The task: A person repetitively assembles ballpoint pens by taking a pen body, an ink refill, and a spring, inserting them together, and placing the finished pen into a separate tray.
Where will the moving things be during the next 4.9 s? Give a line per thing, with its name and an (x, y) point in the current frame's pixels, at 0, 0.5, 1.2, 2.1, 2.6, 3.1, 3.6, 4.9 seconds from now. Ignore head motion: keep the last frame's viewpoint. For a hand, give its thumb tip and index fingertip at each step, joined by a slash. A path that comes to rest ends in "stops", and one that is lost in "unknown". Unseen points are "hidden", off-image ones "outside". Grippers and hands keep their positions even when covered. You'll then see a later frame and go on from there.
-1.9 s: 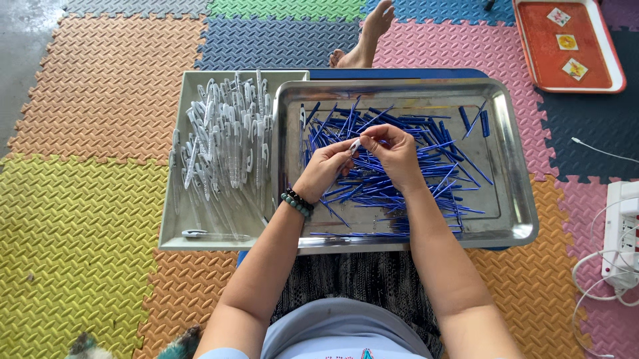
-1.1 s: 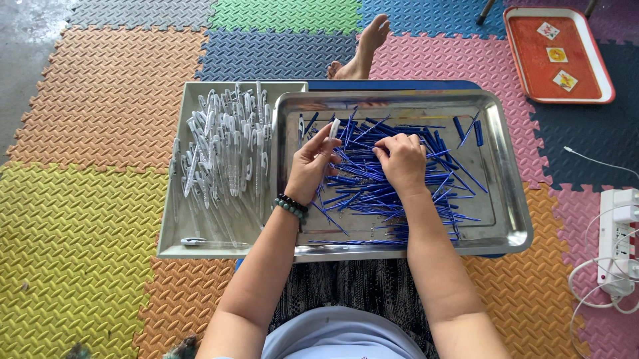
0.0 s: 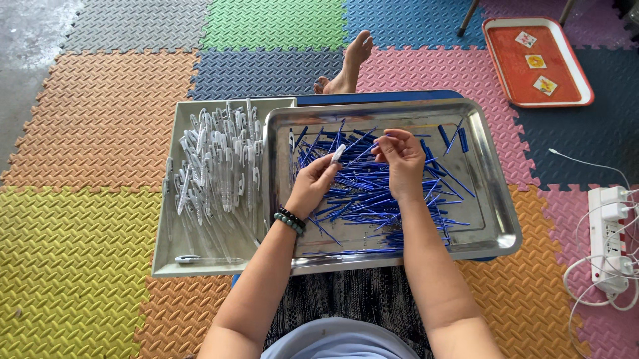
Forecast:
clear pen barrel with white clip: (332, 163) (342, 170) (343, 171) (316, 158) (319, 157) (332, 163) (339, 171) (340, 169)
thin blue ink refill: (367, 151) (384, 142) (364, 151) hidden hidden hidden hidden hidden
short blue pen plunger: hidden hidden hidden hidden (342, 169) (355, 153) (364, 153) (361, 150)
left hand: (336, 167)/(338, 154) (340, 173)/(345, 161) (338, 178)/(348, 162) (315, 157)/(319, 141) (325, 158)/(323, 146) (332, 162)/(338, 156) (341, 170)/(346, 161) (338, 171)/(346, 161)
right hand: (382, 137)/(386, 132) (408, 129)/(416, 125) (375, 140)/(380, 134) (336, 192)/(340, 183) (340, 173)/(339, 171) (369, 145)/(366, 145) (373, 141)/(374, 145) (367, 144)/(363, 144)

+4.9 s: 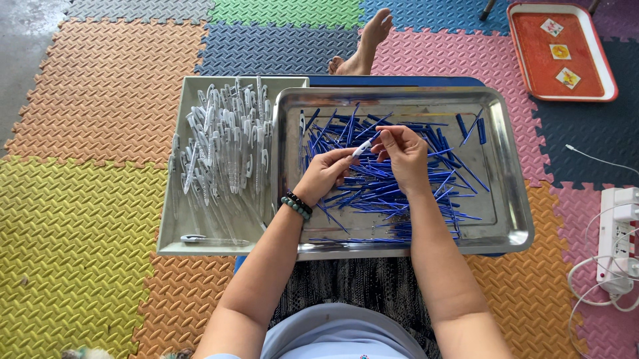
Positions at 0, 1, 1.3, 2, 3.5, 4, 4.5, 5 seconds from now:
clear pen barrel with white clip: (352, 157) (351, 156) (351, 155) (299, 129) (303, 139) stops
clear pen barrel with white clip: hidden hidden hidden hidden (252, 134) (342, 149) (355, 159) (354, 157)
left hand: (349, 158)/(357, 148) (349, 159)/(356, 148) (349, 159)/(356, 145) (303, 144)/(300, 123) (258, 145)/(255, 129) (344, 149)/(345, 132) (353, 159)/(357, 146) (352, 158)/(358, 145)
right hand: (381, 131)/(377, 131) (368, 139)/(367, 138) (371, 135)/(369, 134) (362, 143)/(363, 139) (347, 157)/(346, 147) (372, 137)/(374, 121) (381, 130)/(390, 119) (376, 133)/(384, 124)

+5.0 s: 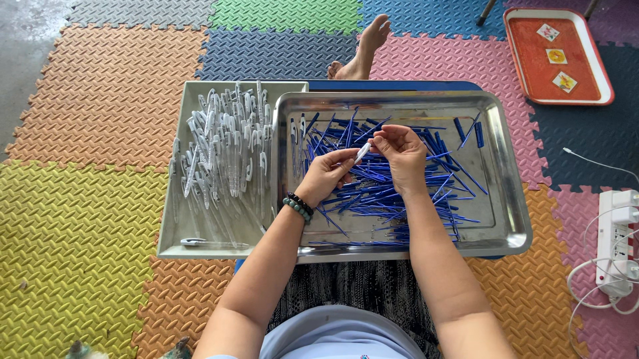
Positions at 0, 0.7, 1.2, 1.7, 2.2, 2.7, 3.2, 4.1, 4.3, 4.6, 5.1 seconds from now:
clear pen barrel with white clip: (353, 162) (353, 162) (352, 163) (351, 164) (351, 164) (349, 163) (332, 150) (335, 151) (330, 149) (340, 155) (349, 163)
thin blue ink refill: hidden hidden hidden hidden hidden hidden hidden (358, 152) (360, 152) (375, 145) (389, 139)
left hand: (351, 163)/(357, 150) (350, 162)/(357, 151) (350, 162)/(359, 150) (349, 163)/(359, 150) (348, 163)/(359, 150) (347, 161)/(358, 149) (331, 145)/(337, 131) (340, 151)/(339, 135) (339, 151)/(336, 136) (348, 158)/(346, 144) (350, 164)/(357, 154)
right hand: (374, 138)/(382, 129) (372, 140)/(377, 130) (372, 139)/(378, 130) (373, 139)/(378, 131) (372, 141)/(376, 133) (371, 142)/(375, 131) (375, 154)/(377, 149) (361, 152)/(362, 152) (362, 152)/(367, 145) (395, 133)/(402, 127) (415, 126)/(420, 123)

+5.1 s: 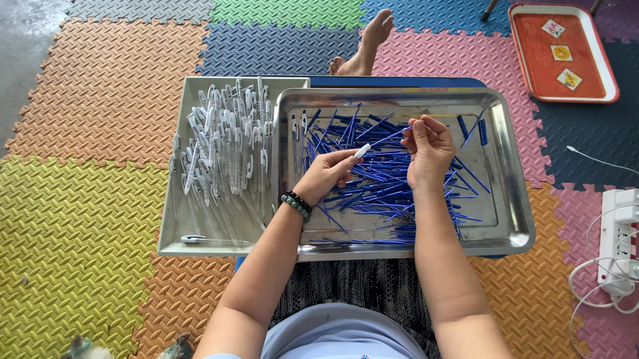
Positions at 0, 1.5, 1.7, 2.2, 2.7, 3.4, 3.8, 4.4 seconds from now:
clear pen barrel with white clip: (351, 159) (352, 160) (352, 160) (353, 160) (340, 150) (339, 149) (336, 149) (344, 149)
thin blue ink refill: (392, 135) (351, 162) (351, 162) (351, 163) (337, 158) hidden hidden hidden
short blue pen plunger: hidden hidden hidden hidden hidden hidden (353, 154) (371, 137)
left hand: (353, 160)/(359, 150) (353, 159)/(360, 146) (353, 159)/(360, 146) (353, 160)/(361, 146) (339, 145)/(346, 130) (349, 152)/(346, 139) (350, 151)/(347, 145) (344, 146)/(351, 144)
right hand: (419, 122)/(424, 118) (374, 135)/(376, 135) (373, 137)/(374, 137) (374, 135)/(373, 136) (373, 141)/(373, 138) (352, 152)/(352, 150) (349, 160)/(351, 155) (380, 133)/(383, 125)

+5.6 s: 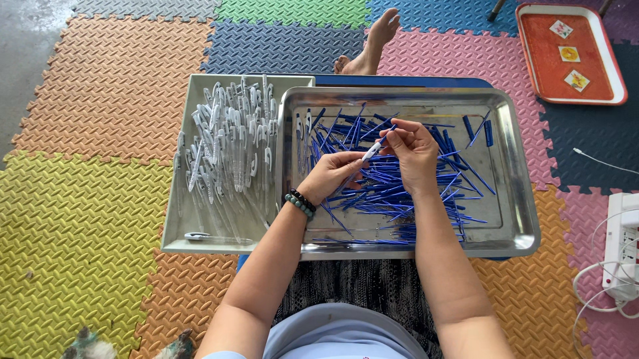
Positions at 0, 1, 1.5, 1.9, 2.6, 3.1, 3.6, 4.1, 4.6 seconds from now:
clear pen barrel with white clip: (360, 163) (359, 160) (359, 161) (349, 151) (303, 139) (303, 148) stops
clear pen barrel with white clip: hidden hidden hidden hidden hidden (246, 135) (338, 143) (353, 147) (363, 157)
left hand: (361, 164)/(368, 154) (359, 160)/(366, 152) (360, 162)/(366, 153) (349, 149)/(351, 137) (305, 140)/(303, 126) (256, 151)/(250, 134) (337, 144)/(343, 137) (362, 152)/(362, 151) (362, 157)/(369, 149)
right hand: (389, 132)/(393, 121) (382, 135)/(378, 134) (378, 137)/(379, 142) (382, 134)/(382, 131) (369, 154)/(370, 149) (366, 159)/(368, 154) (365, 152)/(368, 147) (360, 151)/(367, 143) (385, 133)/(386, 131)

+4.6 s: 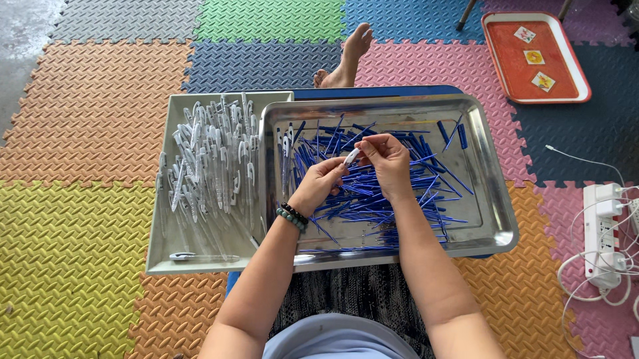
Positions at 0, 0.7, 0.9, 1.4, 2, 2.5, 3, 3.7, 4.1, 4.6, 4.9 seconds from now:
clear pen barrel with white clip: (343, 166) (343, 164) (341, 163) (322, 152) (320, 152) (321, 151) (319, 153) (319, 155) (339, 165) (341, 168) (344, 170)
thin blue ink refill: hidden hidden hidden hidden hidden hidden (334, 153) (359, 150) (379, 142) (381, 142) (365, 146)
left hand: (343, 165)/(349, 157) (343, 165)/(347, 154) (341, 163)/(345, 152) (322, 150)/(324, 137) (318, 149)/(322, 137) (318, 150)/(323, 138) (332, 158)/(325, 143) (333, 160)/(326, 144) (338, 166)/(344, 160) (339, 168)/(347, 162) (341, 170)/(350, 162)
right hand: (362, 142)/(363, 139) (359, 145)/(360, 144) (359, 145)/(358, 144) (358, 157)/(359, 155) (369, 154)/(369, 151) (353, 152)/(348, 144) (338, 155)/(334, 153) (369, 140)/(377, 131) (407, 129)/(413, 124) (398, 130)/(405, 124) (370, 137)/(380, 129)

